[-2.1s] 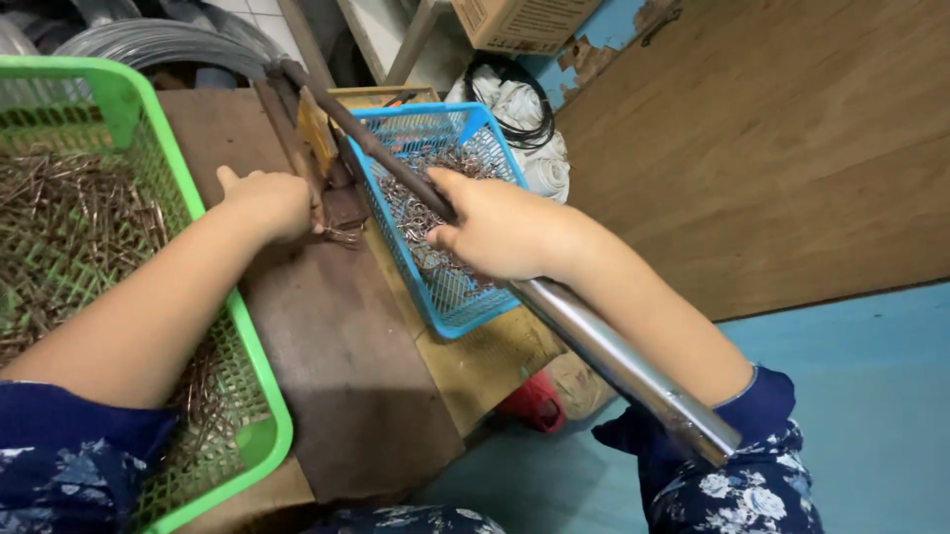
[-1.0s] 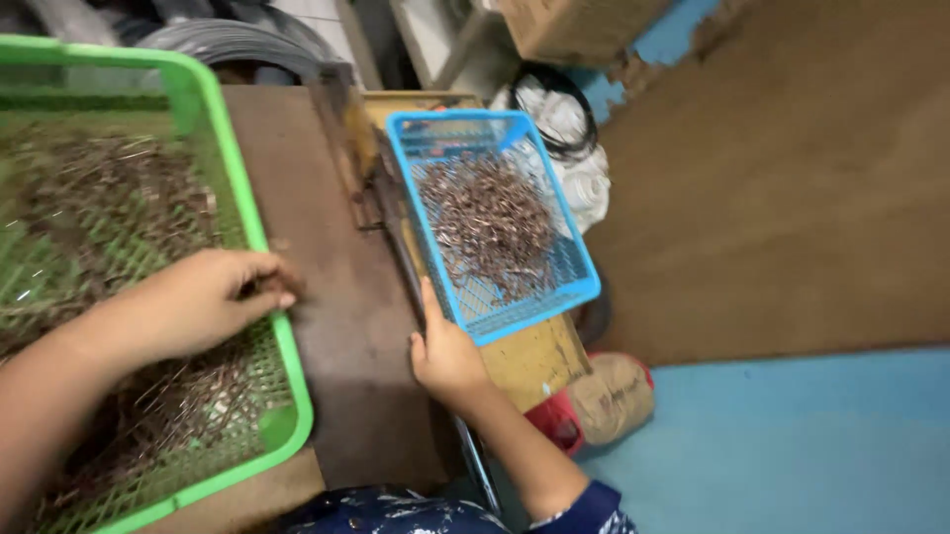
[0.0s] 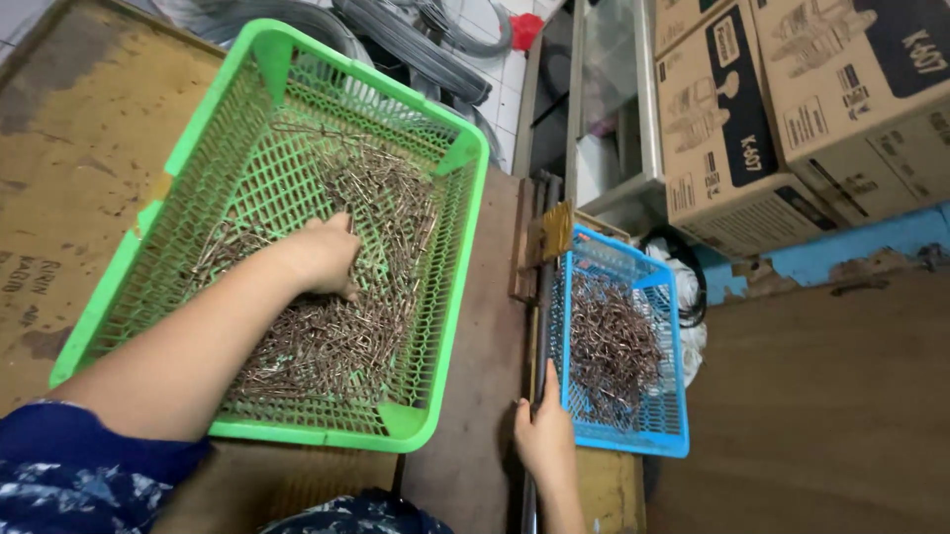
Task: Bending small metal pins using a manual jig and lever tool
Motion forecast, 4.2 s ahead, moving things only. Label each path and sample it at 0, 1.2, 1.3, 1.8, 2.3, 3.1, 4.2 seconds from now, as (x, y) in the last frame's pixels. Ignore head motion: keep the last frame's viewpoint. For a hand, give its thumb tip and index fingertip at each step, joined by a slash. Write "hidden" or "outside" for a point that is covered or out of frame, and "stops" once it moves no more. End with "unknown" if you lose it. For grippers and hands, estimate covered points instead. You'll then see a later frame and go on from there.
long steel lever handle: (537, 386) (539, 385) (541, 385) (546, 389) (607, 391) (602, 393) (564, 401)
copper wire pin: hidden (360, 221) (352, 244) (382, 236) (505, 256) (506, 256) (515, 260)
left hand: (360, 308)/(347, 265) (368, 236)/(372, 227) (357, 253)/(354, 243) (377, 238)/(382, 234) (503, 258)/(511, 254) (494, 264)/(503, 250) (507, 263)/(504, 254)
right hand: (525, 403)/(552, 362) (526, 404)/(552, 362) (527, 404)/(552, 363) (528, 414)/(554, 367) (588, 418)/(607, 362) (590, 424)/(607, 373) (553, 429)/(571, 382)

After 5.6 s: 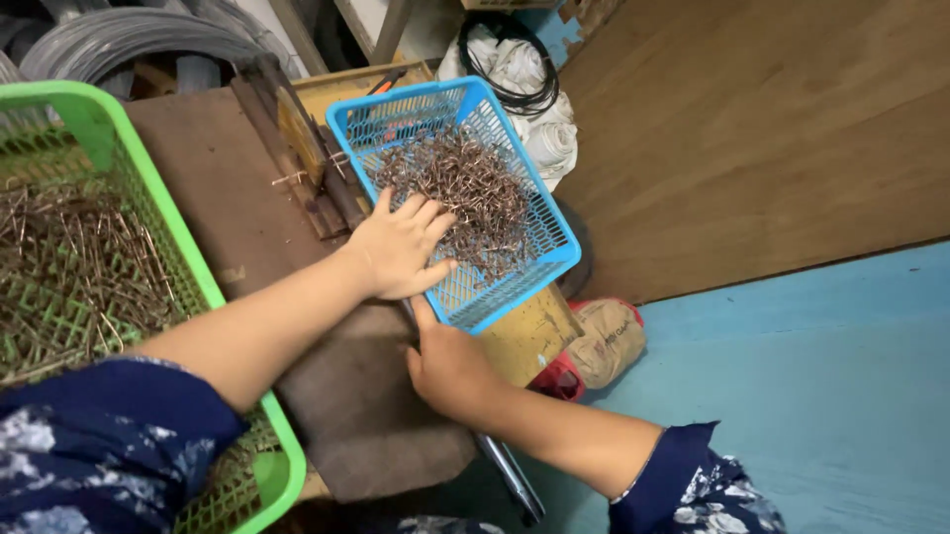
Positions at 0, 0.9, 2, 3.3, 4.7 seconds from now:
copper wire pin: (303, 174) hidden (302, 173) (318, 198) hidden
left hand: (456, 266)/(449, 223) (450, 269)/(455, 225) (285, 172)/(286, 179) (321, 210)/(316, 194) (130, 376)/(42, 343)
right hand: (408, 351)/(414, 297) (418, 342)/(422, 305) (413, 350)/(411, 273) (405, 349)/(405, 279) (416, 321)/(416, 261)

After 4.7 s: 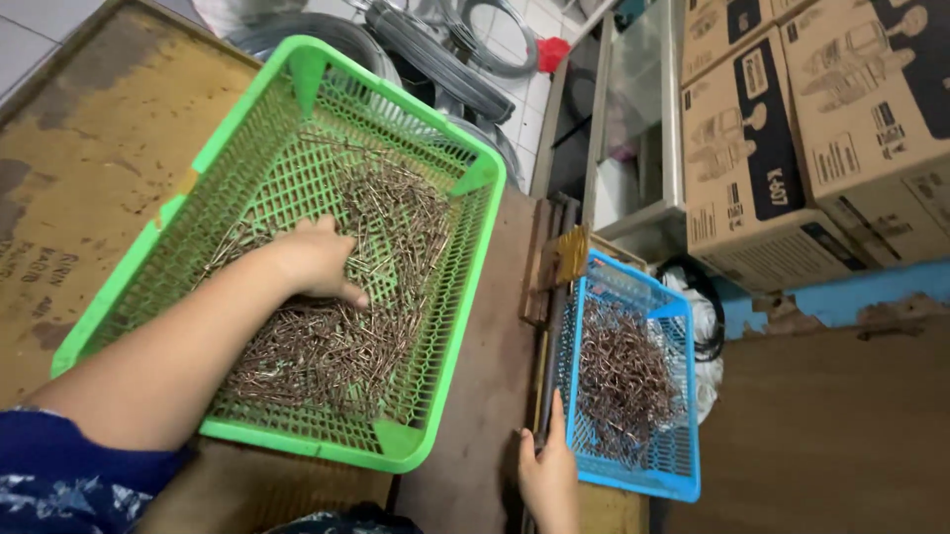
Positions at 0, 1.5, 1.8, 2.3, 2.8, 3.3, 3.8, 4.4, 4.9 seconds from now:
long steel lever handle: (543, 415) (541, 414) (541, 414) (542, 412) (542, 416) (547, 416) (618, 400) (611, 406) (579, 411)
copper wire pin: hidden (375, 226) (376, 227) (372, 214) (381, 248) (472, 278) (526, 275) (538, 284) (558, 282)
left hand: (373, 310)/(346, 256) (389, 242)/(396, 224) (381, 241)/(394, 229) (379, 224)/(386, 217) (373, 255)/(377, 234) (434, 291)/(440, 278) (504, 275)/(496, 263) (513, 282)/(516, 279) (526, 280)/(532, 272)
right hand: (527, 435)/(560, 390) (525, 435)/(555, 391) (524, 433)/(554, 391) (523, 433)/(554, 391) (525, 435)/(556, 392) (525, 444)/(566, 393) (601, 439)/(617, 374) (599, 445)/(618, 383) (565, 451)/(584, 398)

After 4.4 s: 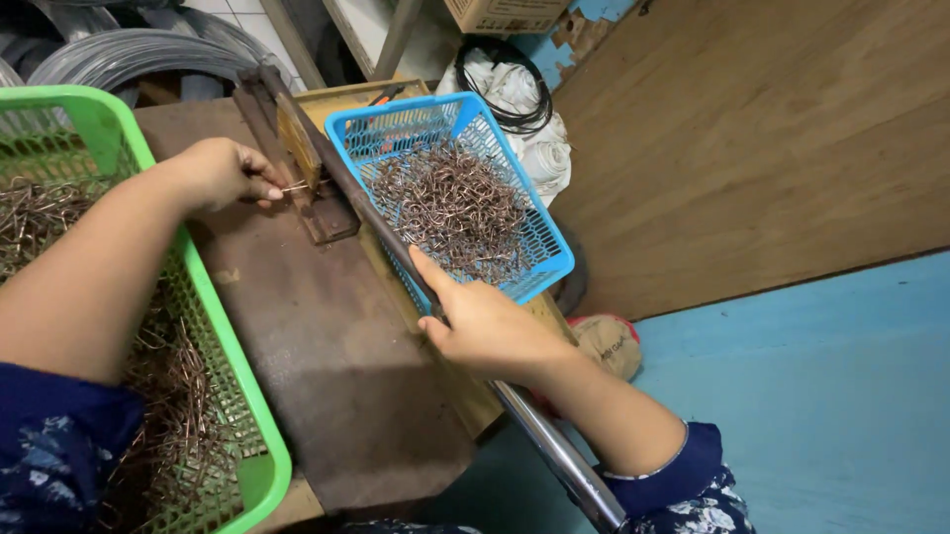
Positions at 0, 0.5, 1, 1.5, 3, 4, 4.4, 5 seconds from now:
long steel lever handle: (416, 277) (401, 298) (391, 303) (403, 314) (402, 312) (395, 318) (431, 247) (390, 309)
copper wire pin: (298, 187) (316, 170) (312, 168) (312, 168) hidden (288, 183) (307, 235) (339, 198)
left hand: (282, 199)/(285, 192) (294, 187)/(295, 173) (286, 172)/(269, 128) (453, 269)/(443, 227) (447, 278)/(439, 244) (272, 185)/(272, 184) (285, 231)/(283, 225) (318, 186)/(322, 182)
right hand: (424, 325)/(413, 247) (408, 346)/(402, 279) (398, 345)/(393, 280) (394, 359)/(407, 304) (403, 339)/(412, 319) (396, 363)/(394, 291) (429, 291)/(412, 208) (394, 359)/(396, 284)

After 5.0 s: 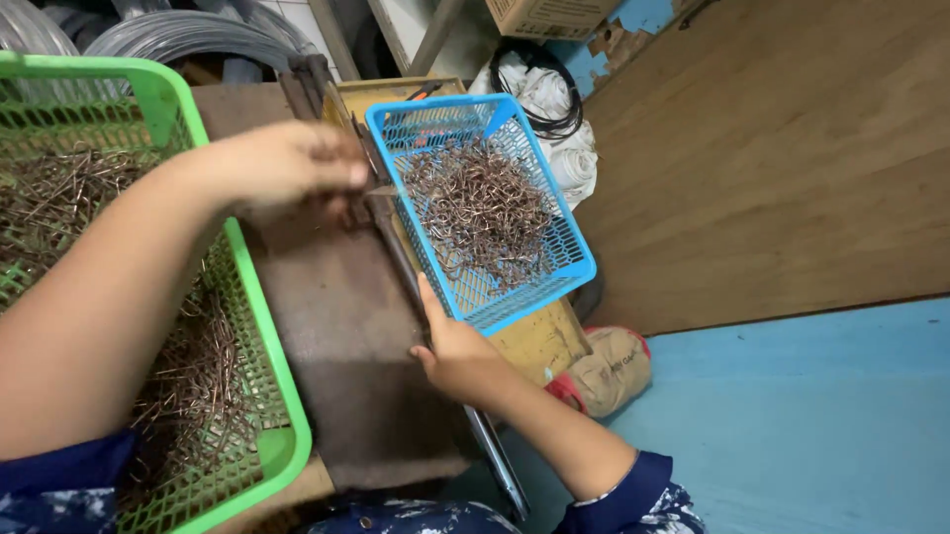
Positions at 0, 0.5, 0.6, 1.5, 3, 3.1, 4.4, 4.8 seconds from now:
long steel lever handle: (416, 304) (418, 308) (418, 311) (426, 303) (424, 302) (424, 303) (434, 295) (432, 296)
left hand: (358, 176)/(361, 172) (323, 264)/(330, 233) (314, 299)/(322, 271) (144, 303)/(136, 279) (144, 293)/(175, 270) (135, 267)/(163, 244) (184, 321)/(196, 306) (136, 276)/(144, 265)
right hand: (416, 353)/(424, 279) (417, 350)/(427, 282) (420, 347)/(428, 280) (422, 333)/(427, 271) (420, 335)/(427, 272) (420, 335)/(427, 272) (433, 327)/(435, 268) (430, 327)/(433, 269)

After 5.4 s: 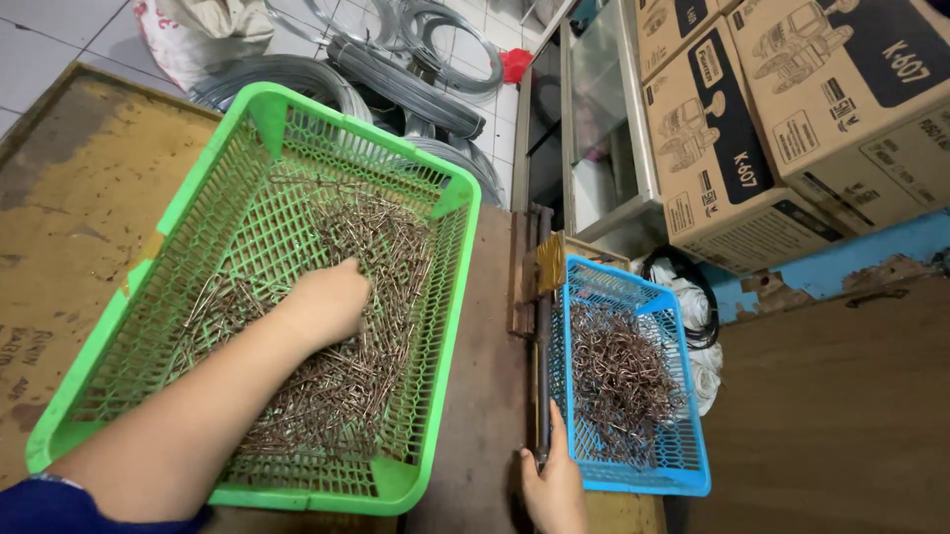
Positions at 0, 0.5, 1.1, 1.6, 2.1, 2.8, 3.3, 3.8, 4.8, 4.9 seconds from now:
long steel lever handle: (543, 427) (542, 425) (543, 426) (544, 425) (542, 426) (544, 426) (542, 426) (570, 425) (611, 410) (610, 410)
copper wire pin: hidden hidden hidden (384, 281) (387, 290) (397, 268) (426, 295) (492, 293) (511, 288) (515, 290)
left hand: (346, 321)/(361, 303) (386, 260)/(395, 258) (384, 259)/(405, 249) (397, 290)/(386, 295) (408, 301)/(400, 301) (403, 274)/(392, 294) (409, 311)/(412, 302) (460, 291)/(460, 295) (495, 287)/(495, 284) (505, 294)/(505, 289)
right hand: (528, 453)/(555, 403) (528, 452)/(555, 401) (529, 452)/(555, 401) (527, 452)/(554, 400) (527, 452)/(555, 401) (527, 452)/(555, 401) (525, 452)/(557, 401) (552, 463)/(576, 398) (601, 456)/(610, 386) (598, 457)/(609, 386)

